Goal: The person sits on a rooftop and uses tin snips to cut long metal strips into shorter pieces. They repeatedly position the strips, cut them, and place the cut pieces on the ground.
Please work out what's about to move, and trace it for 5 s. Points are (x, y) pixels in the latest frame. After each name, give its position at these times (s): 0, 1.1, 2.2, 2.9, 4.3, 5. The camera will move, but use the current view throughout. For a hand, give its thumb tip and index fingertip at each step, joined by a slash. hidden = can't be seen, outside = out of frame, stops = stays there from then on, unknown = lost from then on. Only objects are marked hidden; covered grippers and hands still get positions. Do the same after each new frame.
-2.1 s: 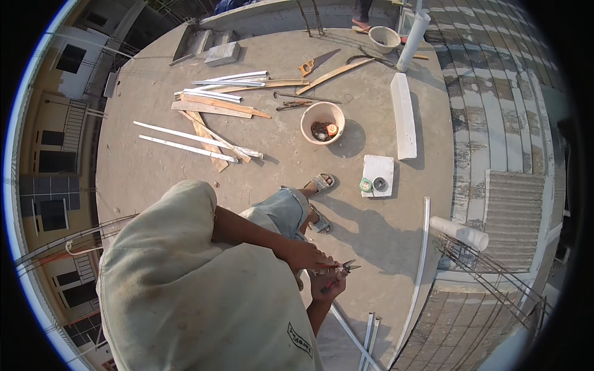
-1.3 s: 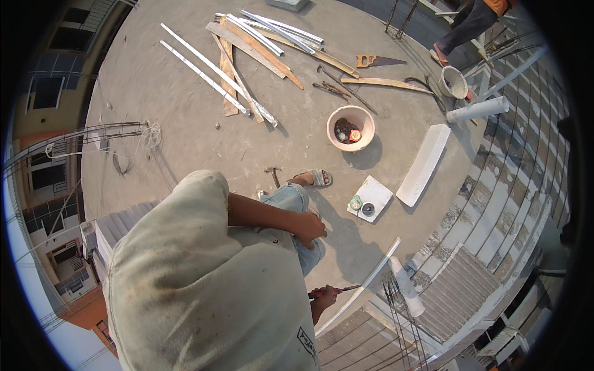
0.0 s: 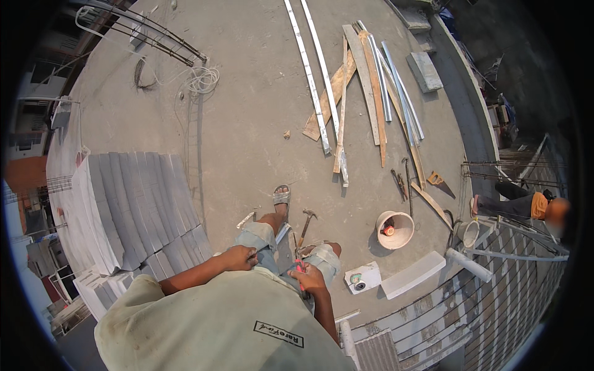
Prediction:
red-handled tin snips: (300, 264) (255, 140) (313, 116) (319, 95) (326, 114) (284, 126)
long metal strip with crumpled end: (309, 74) (309, 74) (328, 80) (337, 74) (322, 80) (335, 83)
short piece of tie wire: hidden hidden (339, 110) (349, 104) hidden (354, 131)
left hand: (256, 262)/(253, 259) (210, 101)/(207, 100) (331, 72)/(330, 78) (334, 61)/(337, 70) (318, 89)/(334, 82) (331, 96)/(342, 92)
right hand: (289, 274)/(296, 269) (248, 135)/(248, 138) (301, 110)/(311, 112) (306, 85)/(322, 88) (325, 103)/(326, 107) (285, 122)/(290, 128)

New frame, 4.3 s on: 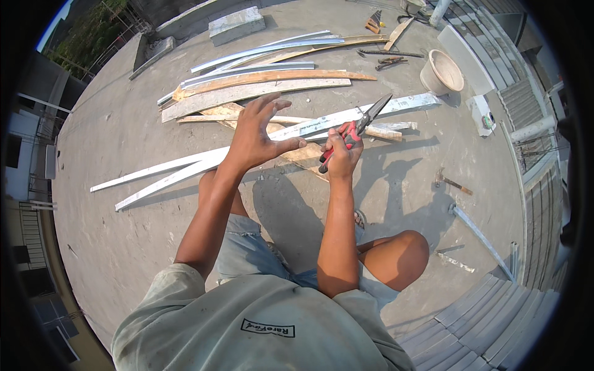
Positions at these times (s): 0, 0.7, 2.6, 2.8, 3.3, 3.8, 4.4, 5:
red-handled tin snips: (355, 130) (450, 208) (356, 93) (364, 95) (349, 109) (399, 125) (390, 177) (382, 211)
long metal strip with crumpled end: (269, 140) (257, 133) (257, 109) (273, 115) (222, 151) (236, 181) (256, 193) (280, 203)
short piece of tie wire: hidden (337, 107) (325, 76) (336, 92) (356, 103) (375, 113) (382, 217) hidden
left hand: (297, 143)/(282, 111) (280, 140)/(272, 124) (311, 112)/(291, 86) (311, 114)/(300, 95) (294, 121)/(291, 110) (302, 171)/(304, 153) (286, 199)/(288, 182) (301, 196)/(291, 183)
right hand: (330, 132)/(337, 130) (440, 205)/(438, 195) (326, 94)/(334, 89) (344, 107)/(348, 98) (334, 122)/(335, 111) (388, 131)/(388, 120) (365, 246)/(362, 236) (366, 244)/(361, 236)

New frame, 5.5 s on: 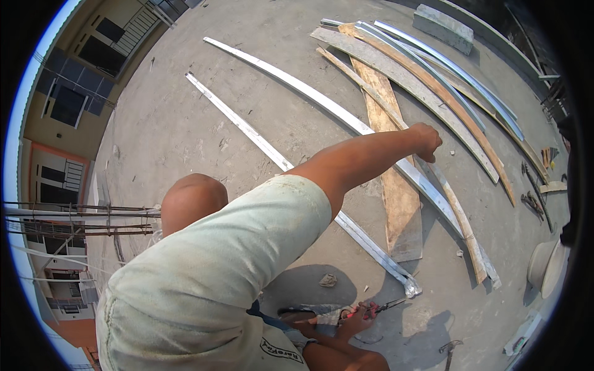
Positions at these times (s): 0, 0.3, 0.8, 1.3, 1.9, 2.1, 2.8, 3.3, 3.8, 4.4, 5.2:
red-handled tin snips: (371, 310) (371, 313) (373, 309) (376, 312) (410, 313) (428, 297) (430, 278) (431, 279) (416, 286) (376, 334) (374, 332)
long silver metal strip: (357, 125) (357, 125) (367, 151) (392, 179) (373, 184) (372, 186) (373, 188) (370, 182) (370, 184) (385, 195) (383, 203)
thin wooden stick: (422, 153) (415, 147) (369, 166) (389, 190) (368, 194) (366, 194) (364, 196) (361, 189) (356, 193) (356, 180) (353, 153)
left hand: (428, 165)/(431, 148) (406, 150)/(412, 140) (377, 172)/(390, 163) (363, 164)/(383, 154) (336, 153)/(353, 153) (332, 153)/(354, 152) (332, 156)/(356, 157) (332, 155)/(355, 156) (330, 161)/(359, 156) (330, 150)/(342, 148) (342, 128)/(350, 124)
right hand: (366, 305)/(372, 305) (364, 307)/(373, 307) (362, 303)/(375, 302) (360, 309)/(369, 306) (400, 326)/(414, 315) (424, 313)/(436, 302) (432, 295)/(441, 285) (432, 294)/(438, 285) (413, 289)/(421, 287) (364, 335)/(374, 337) (416, 297)/(442, 286)

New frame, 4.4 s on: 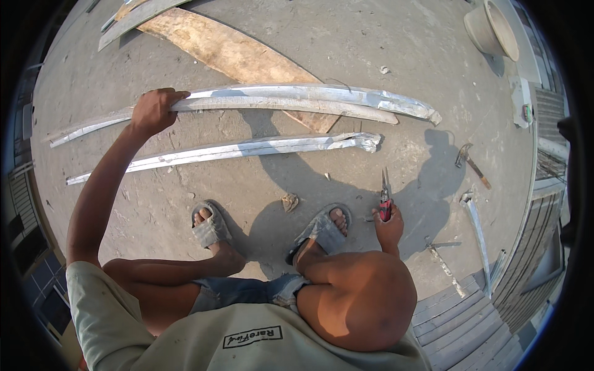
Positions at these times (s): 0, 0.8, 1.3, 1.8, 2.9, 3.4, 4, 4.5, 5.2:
long silver metal strip: (251, 91) (235, 103) (235, 103) (235, 103) (221, 103) (187, 112) (115, 31) (152, 77) hidden
thin wooden stick: (232, 103) (198, 90) (207, 89) (194, 90) hidden outside stops
left hand: (173, 110)/(182, 98) (151, 90)/(149, 81) (146, 86)/(137, 85) (173, 99)/(167, 87) (167, 128)/(165, 107) (186, 118)/(189, 103) (156, 21)/(146, 6) (132, 116)/(104, 56) unknown
right hand: (376, 211)/(387, 204) (381, 143)/(395, 114) (367, 134)/(375, 118) (394, 133)/(402, 108) (357, 80)/(361, 59) (355, 96)/(360, 99) (415, 105)/(422, 90) (462, 66)/(433, 44) unknown

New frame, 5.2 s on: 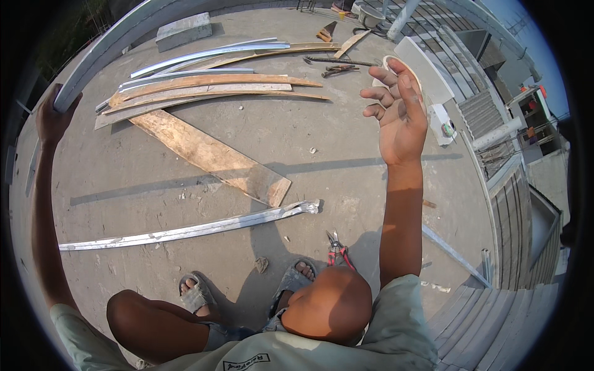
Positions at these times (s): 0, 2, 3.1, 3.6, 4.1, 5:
red-handled tin snips: (337, 249) (337, 250) (345, 259) (272, 222) (236, 222) (225, 228)
long silver metal strip: (139, 19) hidden (169, 212) (167, 221) stops
right hand: (402, 83)/(387, 69) (335, 260)/(354, 245) (355, 307)/(351, 293) (311, 231)/(305, 226) (277, 222)/(277, 216) (255, 234)/(253, 221)

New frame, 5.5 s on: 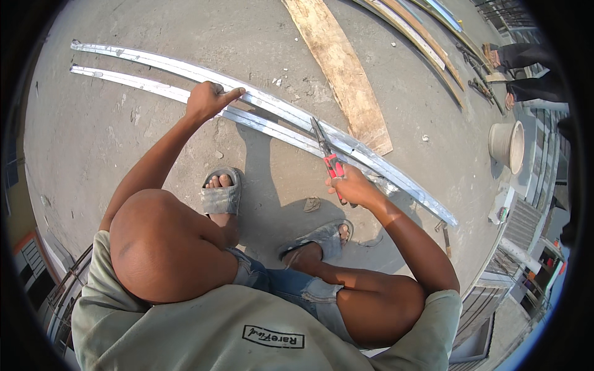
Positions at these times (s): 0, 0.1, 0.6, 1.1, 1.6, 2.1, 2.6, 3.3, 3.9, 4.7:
red-handled tin snips: (330, 160) (330, 161) (330, 155) (331, 154) (335, 151) (346, 152) (334, 148) (324, 157) (371, 147) (380, 136)
long silver metal strip: (265, 100) (273, 100) (273, 100) (273, 100) (273, 100) (273, 100) (273, 100) (273, 100) (348, 141) (348, 123)
left hand: (246, 94)/(223, 107) (265, 112)/(251, 109) (309, 134)/(308, 124) (311, 133)/(309, 127) (312, 133)/(310, 126) (311, 133)/(309, 125) (312, 136)/(312, 128) (306, 141)/(307, 136) (300, 127)/(294, 125) (349, 215)/(362, 204)
right hand: (331, 180)/(334, 177) (329, 181)/(332, 178) (326, 177)/(326, 173) (335, 179)/(328, 168) (341, 174)/(341, 167) (358, 176)/(353, 173) (344, 172)/(341, 164) (319, 181)/(320, 160) (374, 168)/(384, 143) (381, 158)/(392, 137)

